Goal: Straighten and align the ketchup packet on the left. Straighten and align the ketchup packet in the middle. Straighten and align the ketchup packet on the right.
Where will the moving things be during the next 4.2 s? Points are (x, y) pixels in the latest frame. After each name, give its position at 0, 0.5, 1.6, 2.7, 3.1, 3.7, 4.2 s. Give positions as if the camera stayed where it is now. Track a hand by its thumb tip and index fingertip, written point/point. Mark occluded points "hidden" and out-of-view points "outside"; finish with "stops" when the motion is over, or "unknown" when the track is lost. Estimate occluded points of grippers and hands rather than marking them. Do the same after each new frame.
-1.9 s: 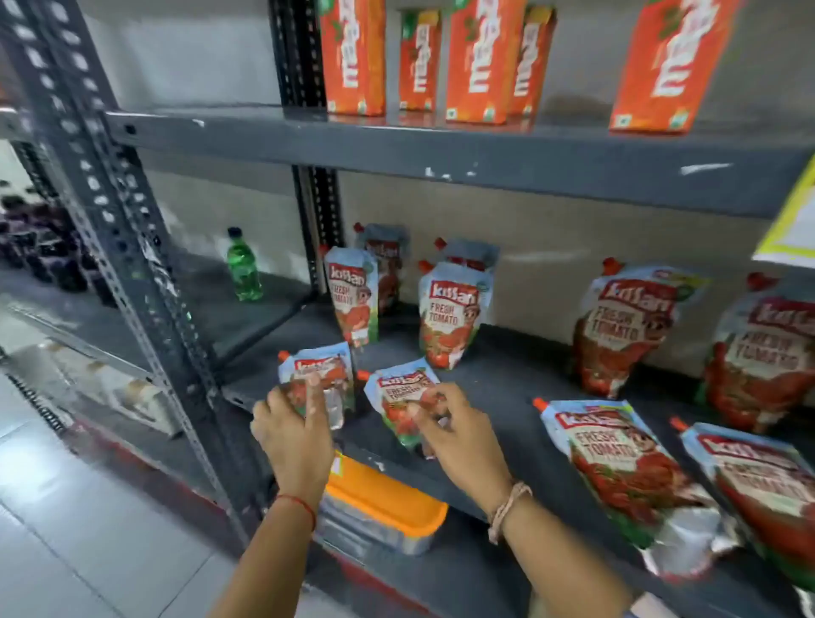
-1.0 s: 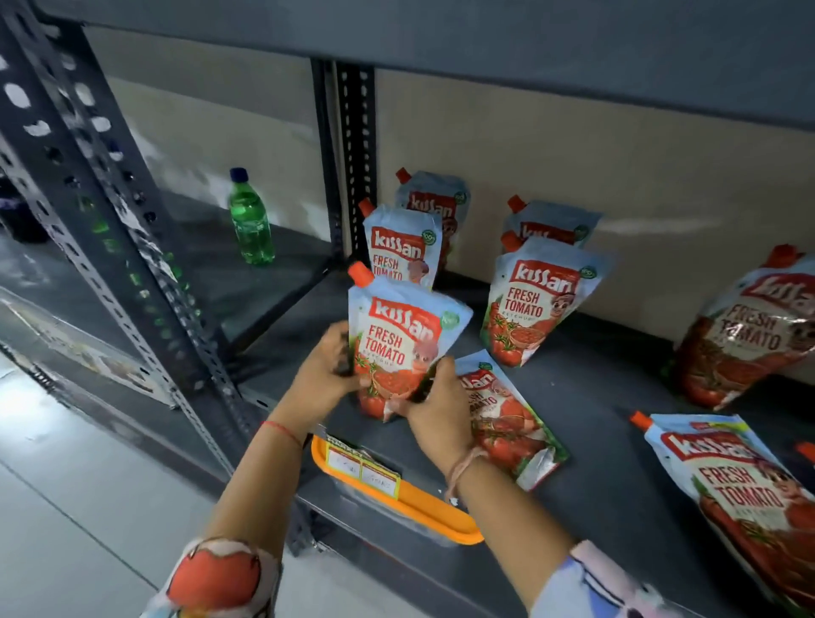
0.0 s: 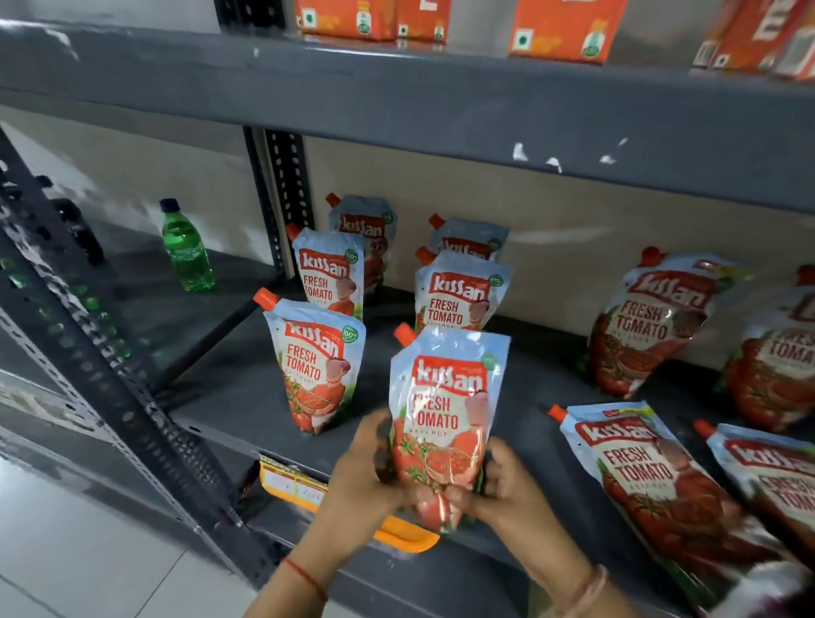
small Kissan ketchup pouch: (442, 418) (412, 386) (380, 386) stops
large Kissan ketchup pouch: (652, 491) (652, 491) (691, 519) (697, 465) stops
large Kissan ketchup pouch: (772, 484) (772, 484) (772, 484) outside outside outside outside
left hand: (437, 495)/(411, 419) (391, 441)/(388, 396) outside/(714, 533) outside outside outside/(805, 565) outside
right hand: (436, 497)/(451, 452) (410, 444)/(437, 433) (767, 598)/(735, 545) outside outside outside outside

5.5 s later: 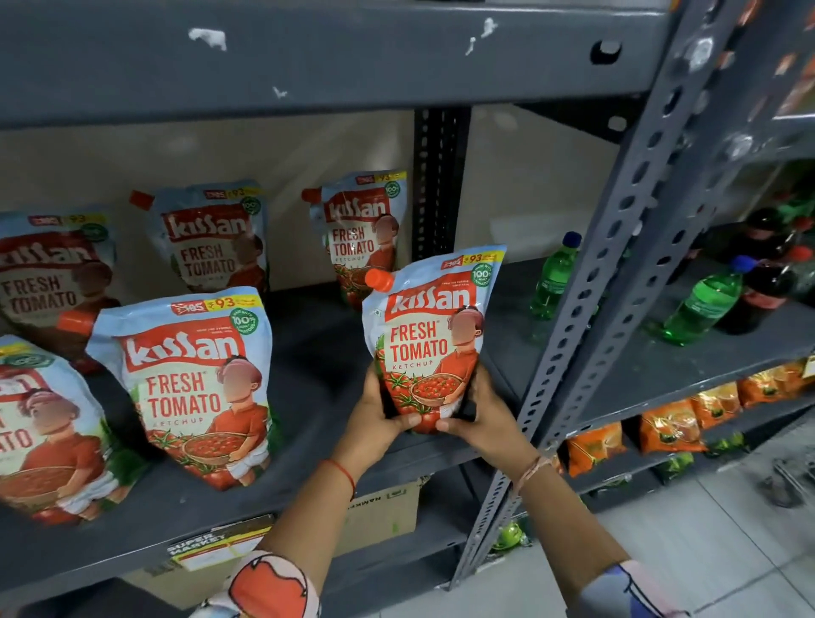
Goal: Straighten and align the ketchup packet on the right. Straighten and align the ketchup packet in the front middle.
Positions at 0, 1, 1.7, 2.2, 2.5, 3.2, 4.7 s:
large Kissan ketchup pouch: (46, 437) (46, 437) (46, 437) (42, 425) (24, 436) (53, 431) (53, 431)
large Kissan ketchup pouch: (194, 387) (214, 384) (253, 383) (253, 383) (253, 383) (253, 383) hidden
left hand: (427, 419)/(397, 353) (244, 482)/(200, 415) (164, 525)/(100, 501) (41, 535)/(32, 461) (12, 550)/(21, 468) outside outside
right hand: (434, 423)/(455, 362) (236, 480)/(255, 407) (233, 552)/(259, 484) (85, 505)/(129, 425) (57, 515)/(109, 447) outside outside

